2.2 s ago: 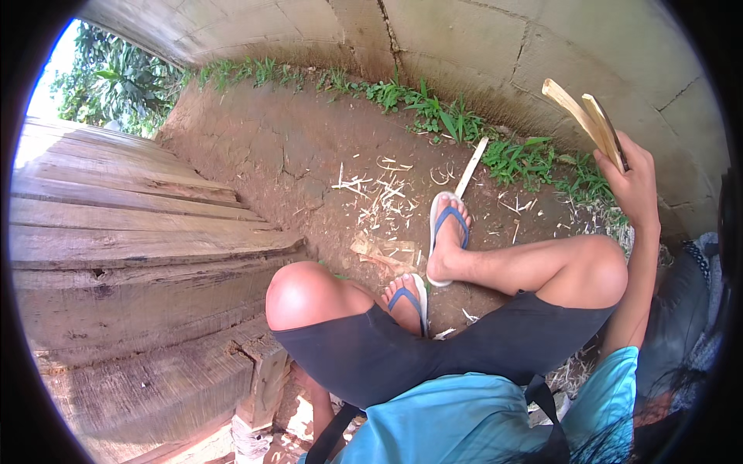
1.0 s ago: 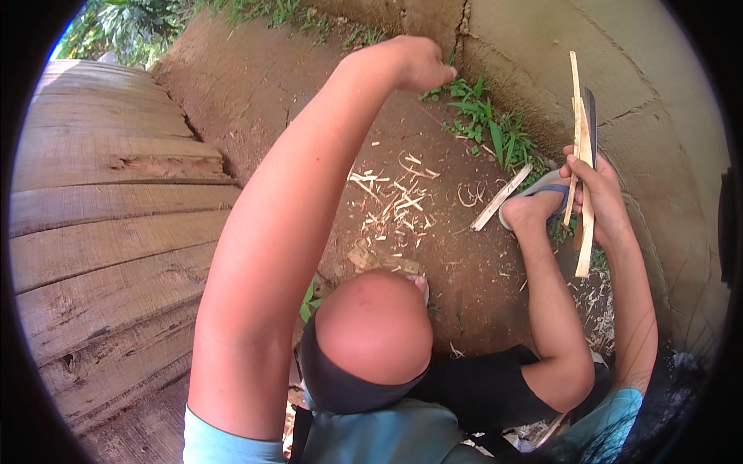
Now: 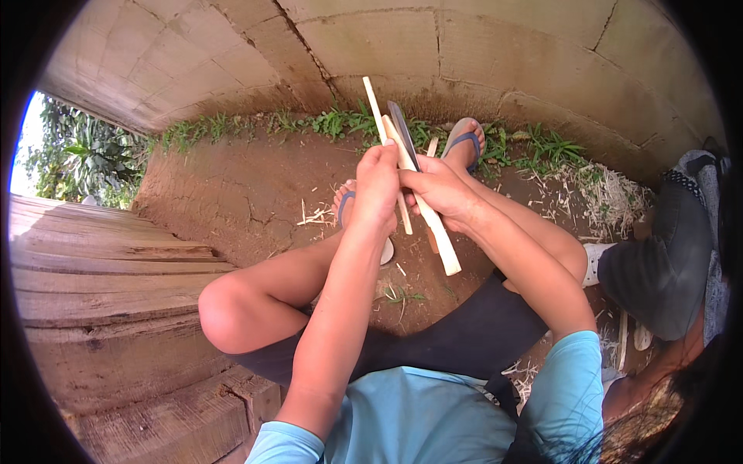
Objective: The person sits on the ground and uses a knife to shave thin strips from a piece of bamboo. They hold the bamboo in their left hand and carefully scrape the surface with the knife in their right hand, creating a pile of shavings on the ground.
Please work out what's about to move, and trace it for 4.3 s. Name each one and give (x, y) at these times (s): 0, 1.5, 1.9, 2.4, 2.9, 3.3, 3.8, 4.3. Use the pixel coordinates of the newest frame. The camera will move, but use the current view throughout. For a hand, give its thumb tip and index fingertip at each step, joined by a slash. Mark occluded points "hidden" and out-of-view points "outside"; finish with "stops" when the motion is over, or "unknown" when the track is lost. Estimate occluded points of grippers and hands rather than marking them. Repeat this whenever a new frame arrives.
knife with wooden handle: (410, 157) (389, 178) (395, 203) (438, 144) (468, 122) (408, 205) (410, 219) (438, 175)
long flat bamboo strip: (387, 154) (384, 192) (399, 208) (414, 203) (431, 220) (410, 217) stops
pale bamboo strip: (423, 200) (436, 262) stops
left hand: (390, 140)/(403, 151) (374, 192)/(391, 187) (394, 208)/(408, 210) (408, 212)/(423, 218) (423, 225)/(437, 237) (410, 222)/(422, 233) (403, 220)/(415, 229) (408, 217)/(421, 221)
right hand: (391, 170)/(389, 178) (414, 185)/(405, 169) (417, 211)/(412, 206) (449, 160)/(445, 154) (471, 140)/(468, 138) (431, 208)/(427, 204) (432, 227)/(427, 220) (450, 191)/(448, 180)

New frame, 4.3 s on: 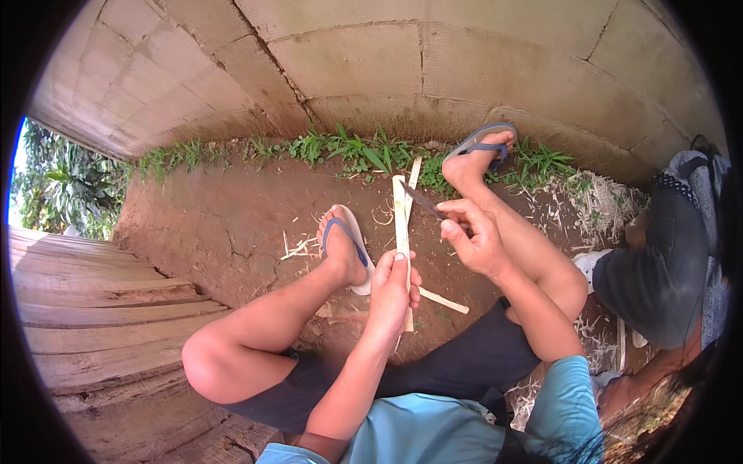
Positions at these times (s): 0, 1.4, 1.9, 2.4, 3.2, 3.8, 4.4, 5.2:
knife with wooden handle: (431, 208) (409, 239) (409, 243) (401, 258) (413, 250) (448, 208) (432, 218) (410, 231)
long flat bamboo strip: (404, 252) (391, 251) (398, 253) (391, 250) (394, 241) (389, 240) (367, 239) (382, 231)
pale bamboo strip: (435, 298) (435, 298) (435, 298) (435, 298) (435, 298) (435, 298) (411, 284) (419, 268)
left hand: (400, 254)/(414, 256) (389, 253)/(386, 249) (392, 253)/(392, 241) (384, 251)/(387, 246) (388, 249)/(393, 232) (383, 250)/(385, 231) (353, 243)/(366, 231) (375, 244)/(381, 228)
right hand: (445, 225)/(441, 212) (424, 248)/(419, 233) (420, 254)/(413, 238) (417, 268)/(408, 252) (425, 257)/(419, 244) (437, 232)/(436, 213) (424, 294)/(429, 279) (423, 242)/(421, 227)

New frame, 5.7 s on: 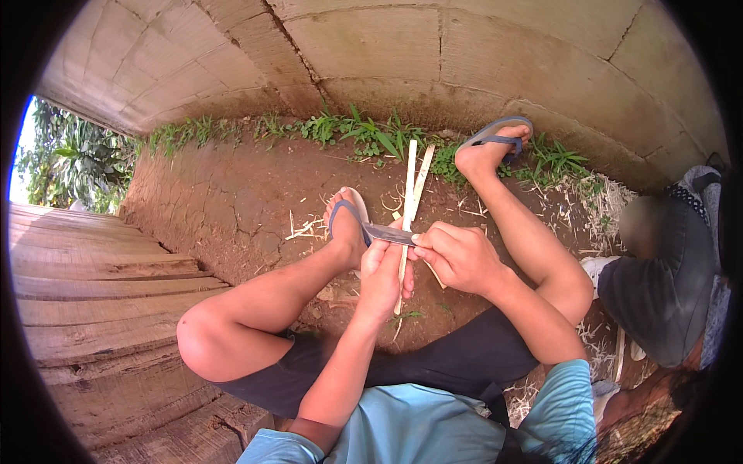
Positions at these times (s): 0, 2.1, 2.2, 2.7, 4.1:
left hand: (399, 238)/(407, 221) (405, 237)/(418, 243) (407, 239)/(419, 236) (409, 245)/(418, 254) (409, 254)/(412, 243)
right hand: (421, 254)/(424, 246) (423, 248)/(433, 244) (424, 247)/(433, 242) (427, 246)/(437, 243) (424, 238)/(434, 236)

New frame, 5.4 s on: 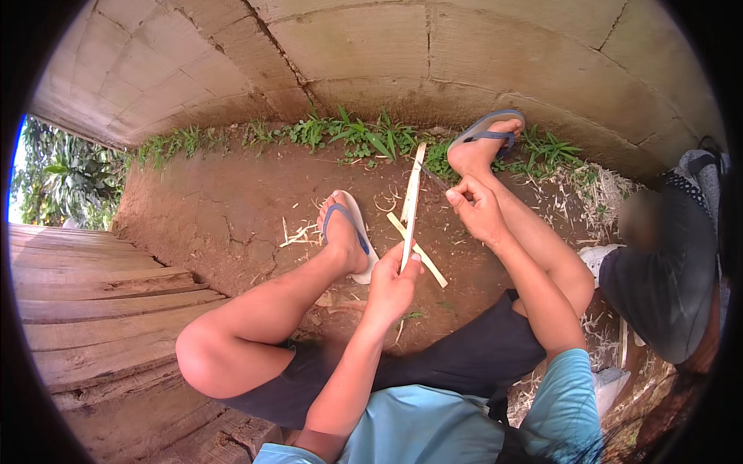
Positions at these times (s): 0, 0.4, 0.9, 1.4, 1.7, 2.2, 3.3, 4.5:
knife with wooden handle: (445, 184) (425, 209) (444, 192) (421, 226) (425, 218) (470, 174) (498, 197) (425, 244)
long flat bamboo strip: (407, 241) (418, 246) (414, 243) (413, 244) (415, 252) (390, 241) (454, 248) (420, 233)
left hand: (416, 253)/(419, 244) (419, 257)/(422, 253) (419, 253)/(418, 247) (418, 248)/(422, 255) (430, 255)/(425, 269) (389, 238)/(402, 249) (398, 243)/(393, 217) (422, 252)/(431, 252)
right hand: (447, 193)/(454, 198) (436, 217)/(446, 217) (457, 196)/(465, 199) (430, 236)/(441, 232) (433, 226)/(446, 223) (472, 183)/(475, 185) (488, 177)/(487, 182) (420, 254)/(447, 238)

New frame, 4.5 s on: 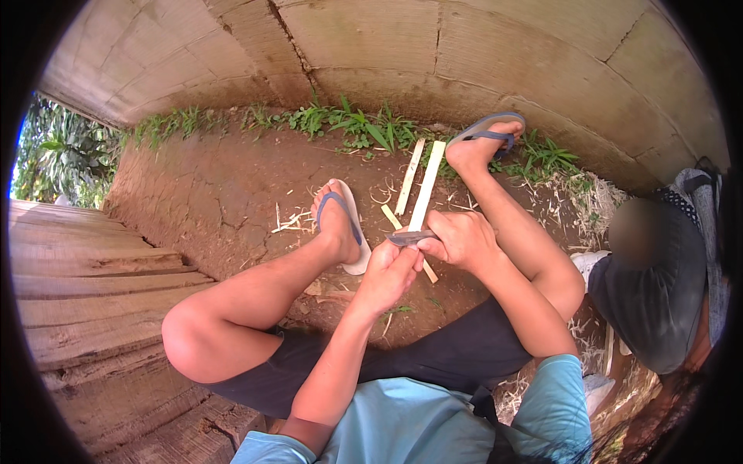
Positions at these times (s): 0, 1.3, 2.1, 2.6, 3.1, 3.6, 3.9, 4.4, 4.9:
knife with wooden handle: (420, 237) (435, 233) (434, 221) (428, 228) (419, 225) (419, 232) (414, 237) (420, 225) (420, 223)
long flat bamboo strip: (416, 225) (427, 226) (423, 214) (420, 219) (406, 213) (420, 216) (418, 221) stops
left hand: (417, 244)/(426, 244) (427, 247)/(437, 238) (424, 238)/(434, 243) (414, 235)/(432, 240) (402, 232)/(418, 237) (416, 239)/(427, 235) stops
right hand: (415, 246)/(442, 232) (428, 242)/(450, 224) (426, 233)/(451, 219) (426, 235)/(441, 221) (424, 238)/(432, 221) (426, 243)/(431, 237) (426, 243)/(433, 240) (430, 232)/(441, 230) (426, 230)/(439, 229)

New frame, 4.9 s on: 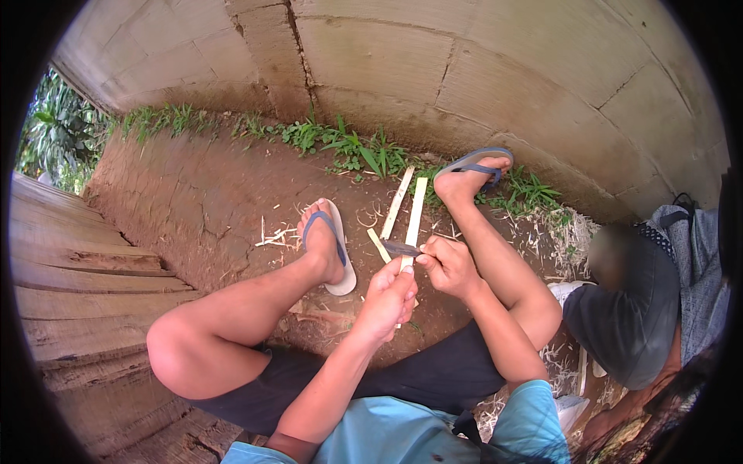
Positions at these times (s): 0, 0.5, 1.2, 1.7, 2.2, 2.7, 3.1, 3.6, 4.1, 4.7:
knife with wooden handle: (411, 251) (400, 263) (402, 263) (403, 249) (409, 252) (481, 201) (411, 254) (518, 194) (451, 211) (423, 260)
long flat bamboo strip: (410, 251) (403, 250) (405, 250) (399, 241) (405, 244) (406, 243) (402, 241) (446, 271) (431, 279) (420, 267)
left hand: (411, 267)/(419, 265) (409, 266)/(415, 265) (411, 264)/(409, 284) (400, 253)/(407, 270) (416, 263)/(421, 268) (414, 265)/(424, 271) (409, 284)/(417, 267) (444, 312)/(452, 304) (419, 290)/(443, 316) (403, 276)/(428, 306)
right hand: (416, 258)/(428, 257) (413, 269)/(419, 264) (415, 272)/(423, 263) (412, 262)/(427, 251) (416, 257)/(439, 252) (478, 219)/(482, 222) (418, 264)/(440, 258) (515, 211)/(506, 218) (460, 229)/(467, 236) (436, 264)/(446, 258)

